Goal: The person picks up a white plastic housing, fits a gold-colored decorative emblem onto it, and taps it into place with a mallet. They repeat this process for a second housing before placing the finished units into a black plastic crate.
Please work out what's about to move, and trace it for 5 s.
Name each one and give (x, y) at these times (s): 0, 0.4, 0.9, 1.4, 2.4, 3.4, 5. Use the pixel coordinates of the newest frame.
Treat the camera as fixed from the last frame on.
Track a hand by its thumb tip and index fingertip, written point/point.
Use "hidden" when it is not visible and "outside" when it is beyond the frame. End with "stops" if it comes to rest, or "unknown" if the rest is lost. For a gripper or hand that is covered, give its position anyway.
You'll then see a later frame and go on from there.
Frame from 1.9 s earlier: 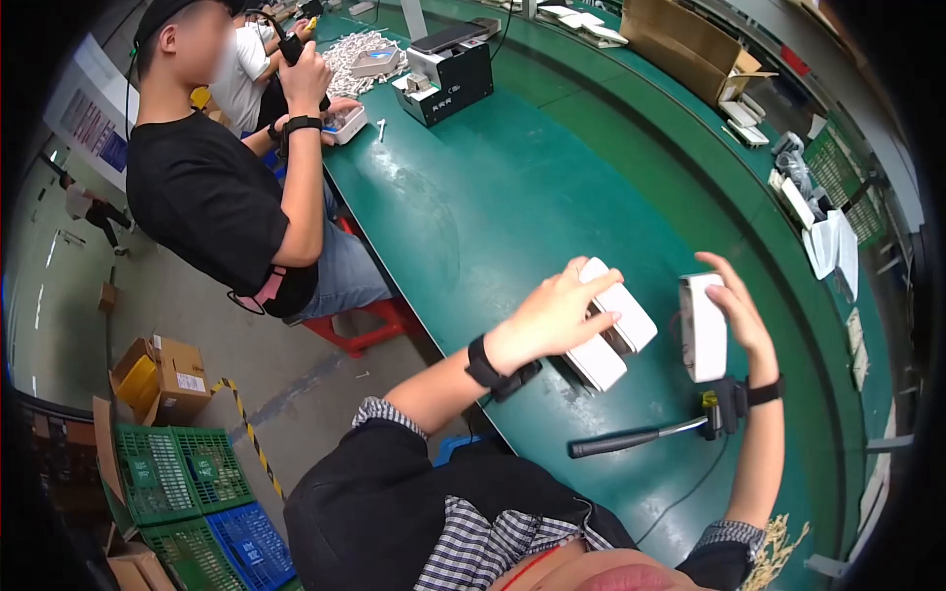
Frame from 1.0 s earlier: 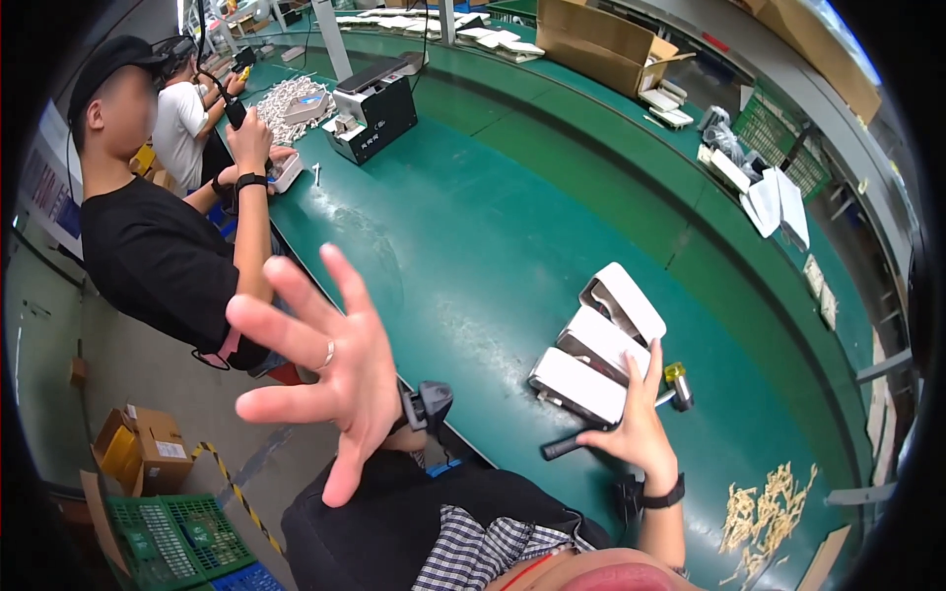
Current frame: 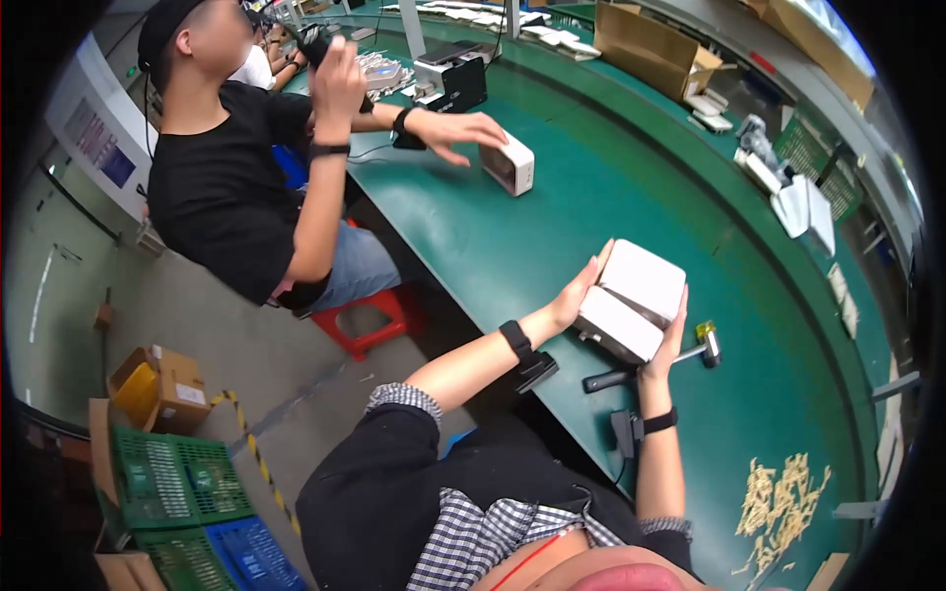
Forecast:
white plastic housing: (649, 264) (719, 337) (716, 406) stops
white plastic housing: (637, 290) (701, 366) (684, 430) (688, 428) (688, 428) (688, 428) (696, 431)
white plastic housing: (618, 325) (682, 405) (681, 463) stops
gold script emblem: hidden hidden hidden hidden (737, 360) (720, 404) (723, 401)
gold script emblem: hidden hidden hidden hidden (740, 393) (764, 403) (705, 435)
left hand: (593, 252)/(612, 242) (657, 340)/(676, 298) (663, 423)/(681, 362) (645, 371)/(652, 333) (724, 352)/(732, 351) (699, 401)/(715, 407) (695, 442)/(715, 442)
right hand: (680, 311)/(681, 284) (737, 400)/(746, 362) (706, 456)/(728, 427) (750, 468)/(760, 459) (746, 396)/(751, 382) (763, 405)/(762, 400) (705, 459)/(718, 443)

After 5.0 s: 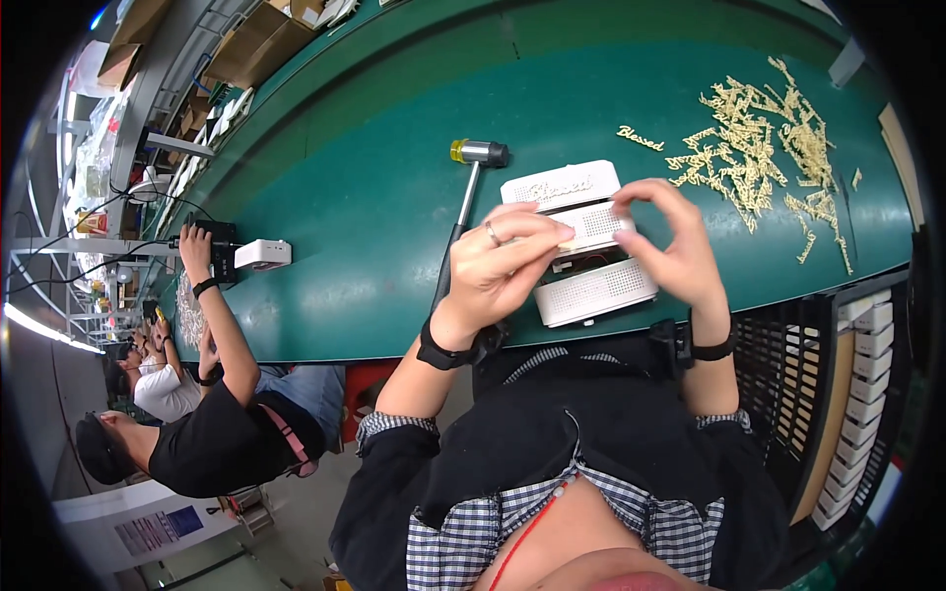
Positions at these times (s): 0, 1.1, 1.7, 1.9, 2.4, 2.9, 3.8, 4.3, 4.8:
white plastic housing: (581, 229) (576, 229) (577, 236) (574, 245) (568, 246) stops
gold script emblem: (563, 244) (517, 238) (549, 210) (578, 203) (589, 188) (586, 225) (561, 246) stops
left hand: (565, 260)/(580, 239) (518, 254)/(520, 234) (524, 217)/(564, 213) (552, 215)/(595, 219) (554, 229)/(547, 196) (560, 245)/(553, 227) (542, 256)/(539, 247) (541, 258)/(540, 247) (548, 248)/(550, 239)
right hand: (618, 246)/(611, 216) (611, 226)/(612, 184) (605, 232)/(617, 185) (598, 220)/(597, 160) (574, 205)/(570, 166) (568, 235)/(576, 219) (581, 238)/(571, 231) stops

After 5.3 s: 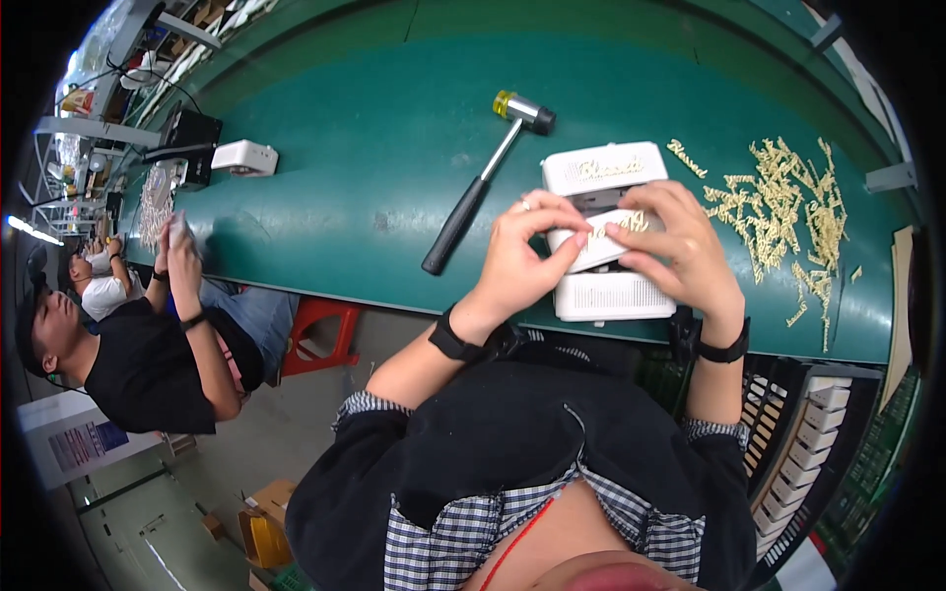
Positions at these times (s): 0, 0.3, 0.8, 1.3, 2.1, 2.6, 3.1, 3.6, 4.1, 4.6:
left hand: (582, 238)/(587, 227) (580, 246)/(587, 235) (580, 244)/(582, 228) (586, 264)/(587, 232) (583, 253)/(591, 237) (582, 244)/(592, 233) (584, 243)/(591, 232) stops

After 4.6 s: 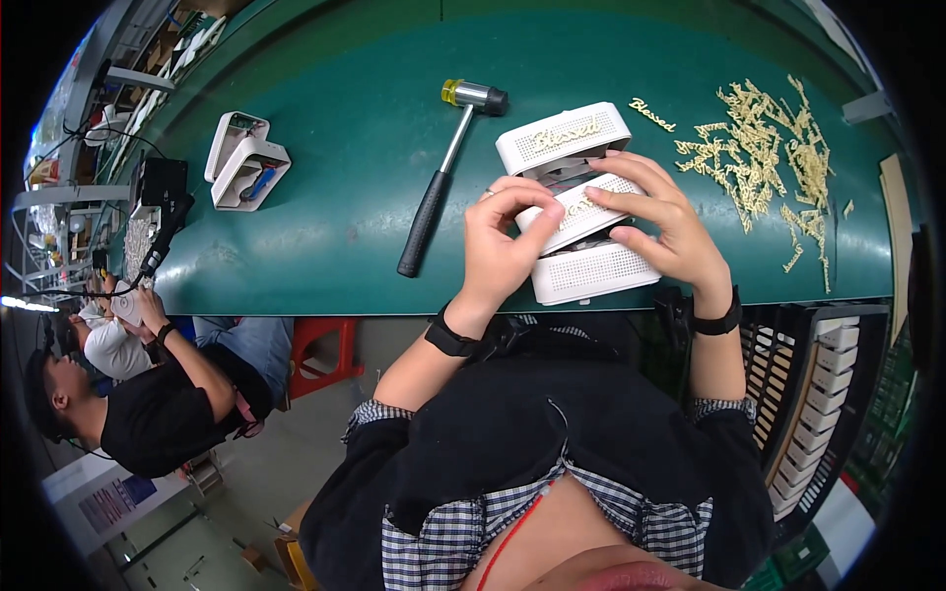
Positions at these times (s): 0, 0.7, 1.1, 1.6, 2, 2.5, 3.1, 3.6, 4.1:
gold script emblem: (652, 115) (652, 115) (641, 165) (608, 283) (637, 255) (616, 280) (608, 270) stops
left hand: (557, 214)/(553, 203) (481, 198)/(453, 169) (509, 241)/(505, 203) (571, 287)/(597, 269) (588, 283)/(591, 262) (502, 255)/(491, 234) (521, 263)/(516, 246) stops
right hand: (614, 237)/(590, 195) (683, 136)/(681, 113) (680, 183)/(674, 167) (627, 293)/(632, 264) (611, 267)/(609, 229) (612, 276)/(605, 248) (594, 264)/(598, 249) stops

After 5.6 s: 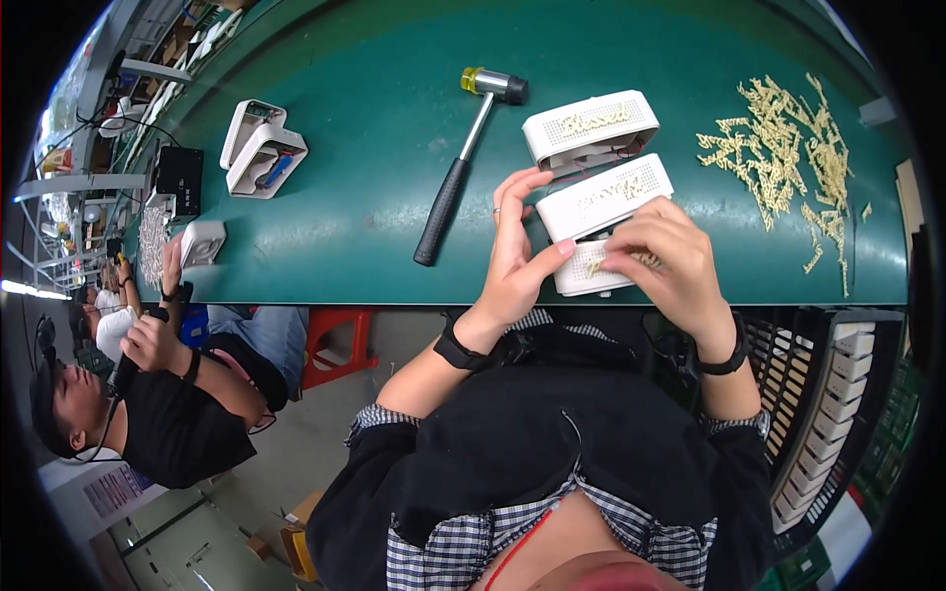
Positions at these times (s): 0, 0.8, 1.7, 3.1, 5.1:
gold script emblem: (627, 263) (631, 253) (628, 253) (615, 245) hidden
left hand: (573, 247)/(545, 174) (558, 249)/(557, 232) (538, 244)/(534, 227) (582, 243)/(582, 233) (584, 280)/(593, 250)
right hand: (606, 263)/(617, 248) (608, 257)/(623, 233) (608, 253)/(619, 232) (639, 207)/(610, 233) (614, 282)/(625, 254)

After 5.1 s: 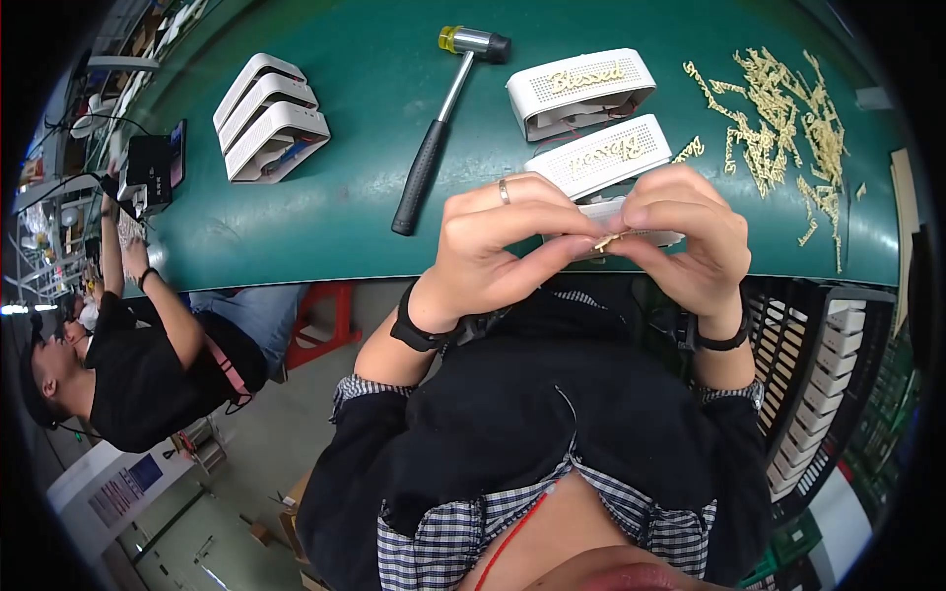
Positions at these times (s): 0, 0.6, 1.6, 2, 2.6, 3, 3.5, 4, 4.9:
white plastic housing: (621, 223) (621, 223) (621, 223) (621, 223) (595, 231) (610, 230) stops
gold script emblem: (609, 241) (644, 229) (616, 224) (617, 223) (623, 222) (628, 228) (630, 222) (623, 228) (623, 228)
left hand: (578, 248)/(588, 215) (584, 239)/(597, 211) (504, 169)/(488, 146) (515, 183)/(500, 156) (589, 231)/(541, 124) (594, 228)/(518, 120) (602, 214)/(506, 113) (425, 144)/(409, 135) (444, 183)/(452, 204)
right hand: (610, 249)/(624, 220) (659, 245)/(658, 226) (616, 229)/(606, 217) (618, 234)/(607, 223) (621, 243)/(604, 222) (650, 231)/(639, 202) (639, 215)/(637, 190) (633, 72)/(614, 39) (615, 98)/(608, 54)

